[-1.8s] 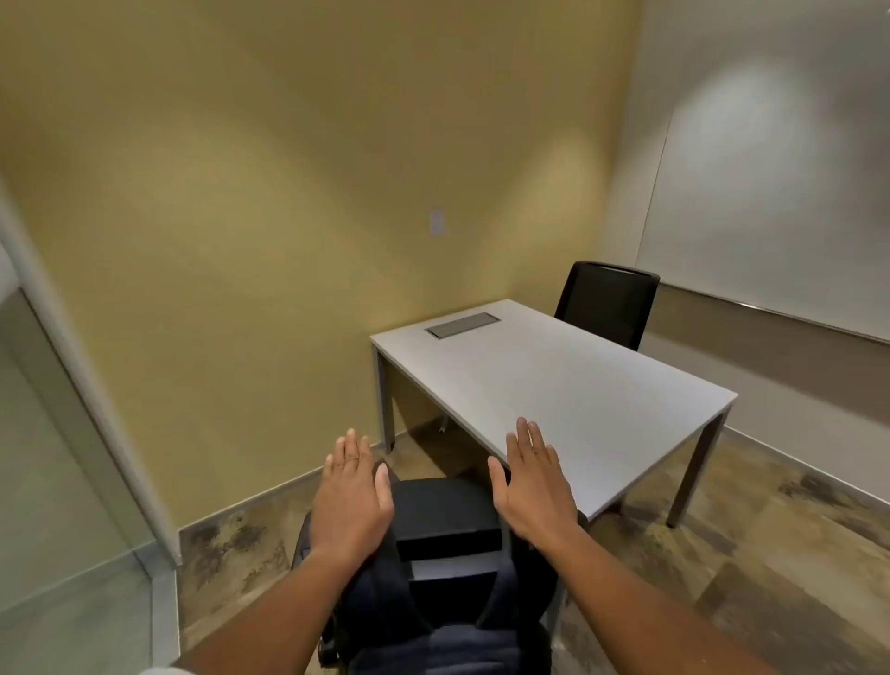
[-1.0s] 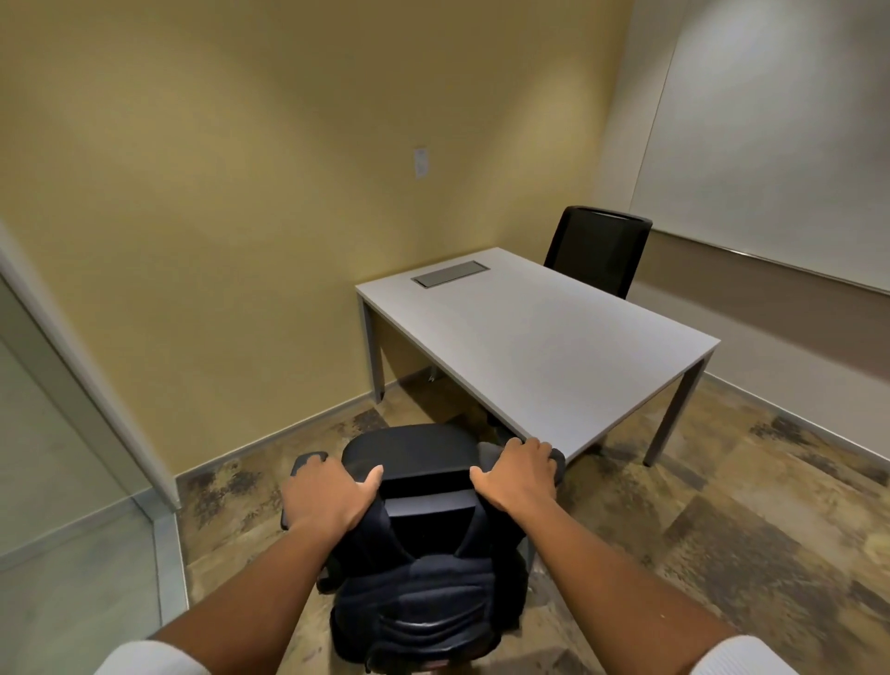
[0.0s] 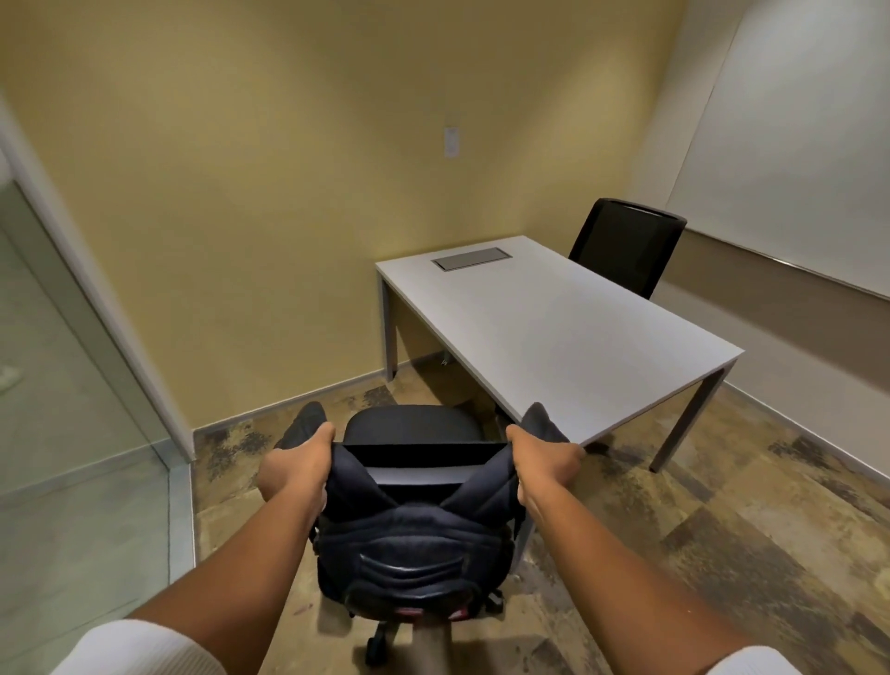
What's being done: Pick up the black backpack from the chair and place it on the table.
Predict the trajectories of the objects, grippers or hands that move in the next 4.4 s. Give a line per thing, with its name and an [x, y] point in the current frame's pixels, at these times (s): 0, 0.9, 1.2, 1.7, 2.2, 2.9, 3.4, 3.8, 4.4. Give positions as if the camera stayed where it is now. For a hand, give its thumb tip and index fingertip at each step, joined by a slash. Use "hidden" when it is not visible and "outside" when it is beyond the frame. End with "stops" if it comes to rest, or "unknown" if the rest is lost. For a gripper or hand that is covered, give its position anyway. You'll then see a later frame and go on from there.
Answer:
black backpack with red logo: [417, 554] outside outside outside hidden hidden hidden [150, 240] [207, 163]
left hand: [332, 424]/[304, 459] [273, 464]/[249, 497] [215, 465]/[228, 478] [152, 439]/[215, 480] [57, 322]/[52, 387] outside outside [44, 11]/[88, 59] [222, 94]/[239, 119]
right hand: [506, 427]/[557, 445] [485, 433]/[532, 444] [456, 379]/[481, 385] [456, 185]/[462, 182] [464, 137]/[505, 170] [489, 95]/[475, 193] outside/[421, 43] [373, 21]/[369, 71] [378, 97]/[375, 126]

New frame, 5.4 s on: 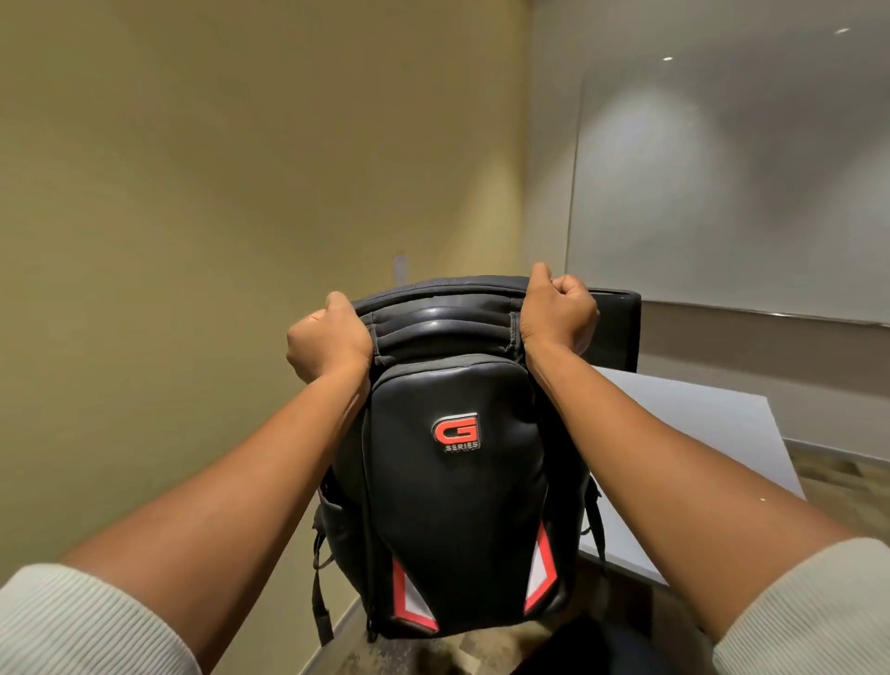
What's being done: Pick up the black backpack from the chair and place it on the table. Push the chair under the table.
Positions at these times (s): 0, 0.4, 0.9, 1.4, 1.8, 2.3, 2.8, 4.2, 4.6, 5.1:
black backpack with red logo: [452, 459] [411, 429] [414, 382] [416, 360] [424, 351] [430, 339] [429, 351] stops
left hand: [330, 309]/[347, 341] [311, 300]/[324, 320] [350, 292]/[353, 301] [363, 286]/[361, 293] [379, 287]/[376, 290] [397, 286]/[405, 298] [402, 303]/[408, 311] [454, 347]/[455, 344] [515, 388]/[515, 383] [585, 415]/[585, 409]
right hand: [542, 273]/[542, 306] [478, 275]/[475, 297] [464, 266]/[457, 278] [448, 261]/[452, 276] [449, 262]/[451, 271] [450, 260]/[451, 274] [448, 283]/[447, 289] [477, 345]/[491, 336] [561, 400]/[574, 386] [644, 431]/[662, 416]

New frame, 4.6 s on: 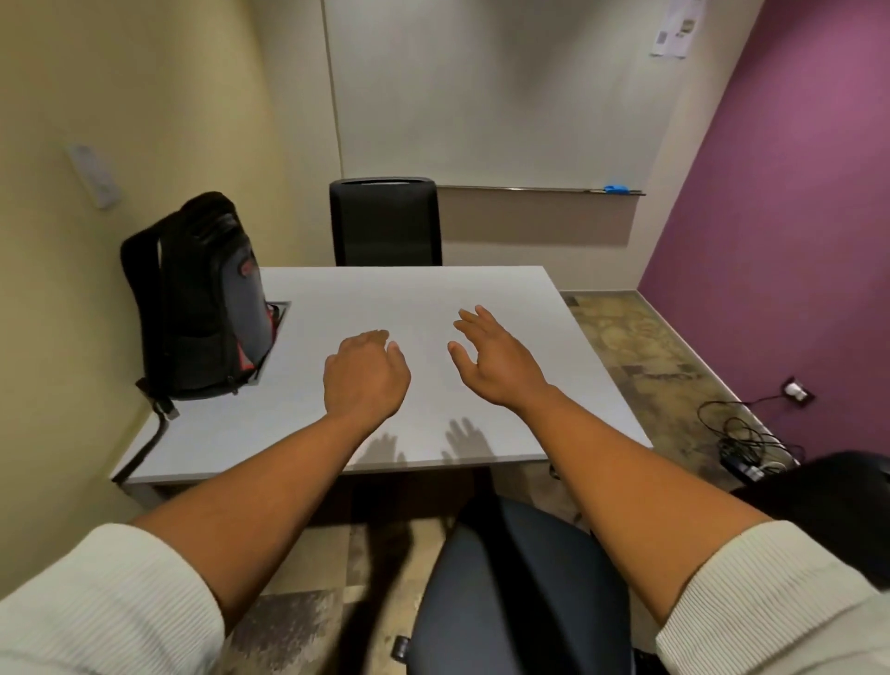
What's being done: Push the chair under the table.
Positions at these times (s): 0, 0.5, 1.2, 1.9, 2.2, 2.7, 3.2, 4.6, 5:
black wheeled office chair: [556, 592] [556, 592] [556, 592] [556, 592] [556, 592] [556, 592] [556, 592] [778, 616] [688, 599]
left hand: [392, 344]/[383, 333] [493, 356]/[480, 344] [667, 395]/[634, 381] [715, 423]/[674, 412] [738, 432]/[693, 423] outside/[869, 580] outside [754, 608]/[685, 600] [637, 570]/[573, 557]
right hand: [454, 342]/[458, 317] [557, 356]/[561, 331] [717, 386]/[702, 357] [772, 405]/[746, 375] [771, 417]/[739, 390] outside/[836, 462] outside/[867, 513] [760, 519]/[720, 493] [687, 505]/[660, 466]

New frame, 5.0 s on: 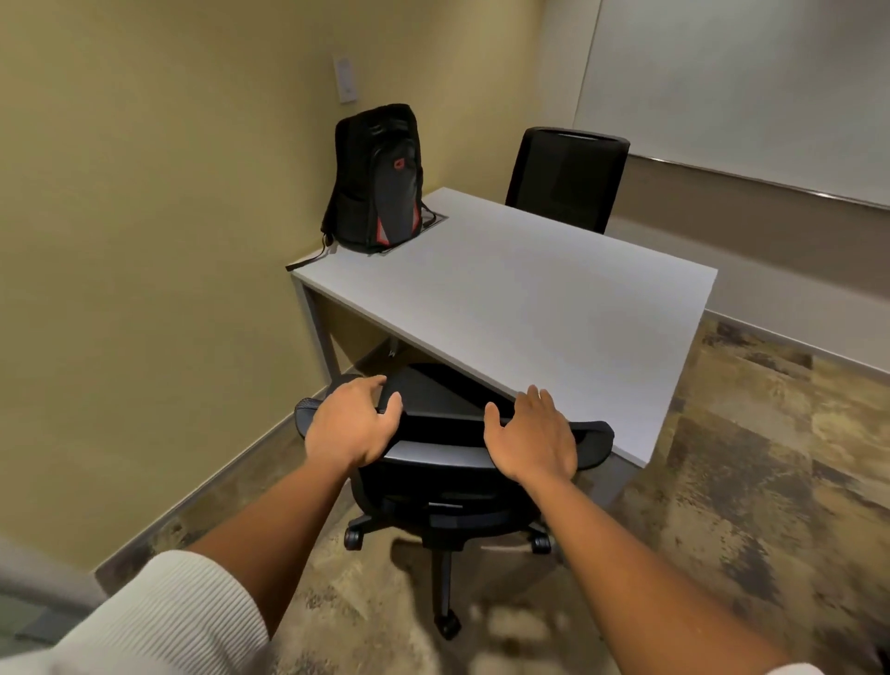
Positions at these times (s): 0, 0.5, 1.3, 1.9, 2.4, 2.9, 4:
black wheeled office chair: [442, 462] [423, 423] [395, 364] [368, 339] [368, 317] [362, 309] [327, 296]
left hand: [397, 391]/[383, 374] [380, 337]/[370, 323] [360, 275]/[361, 268] [348, 255]/[355, 250] [354, 243]/[361, 239] [356, 245]/[363, 243] [332, 190]/[345, 185]
right hand: [493, 404]/[525, 390] [458, 356]/[494, 348] [419, 303]/[456, 303] [395, 285]/[433, 291] [402, 272]/[435, 275] [406, 270]/[438, 273] [388, 219]/[415, 209]

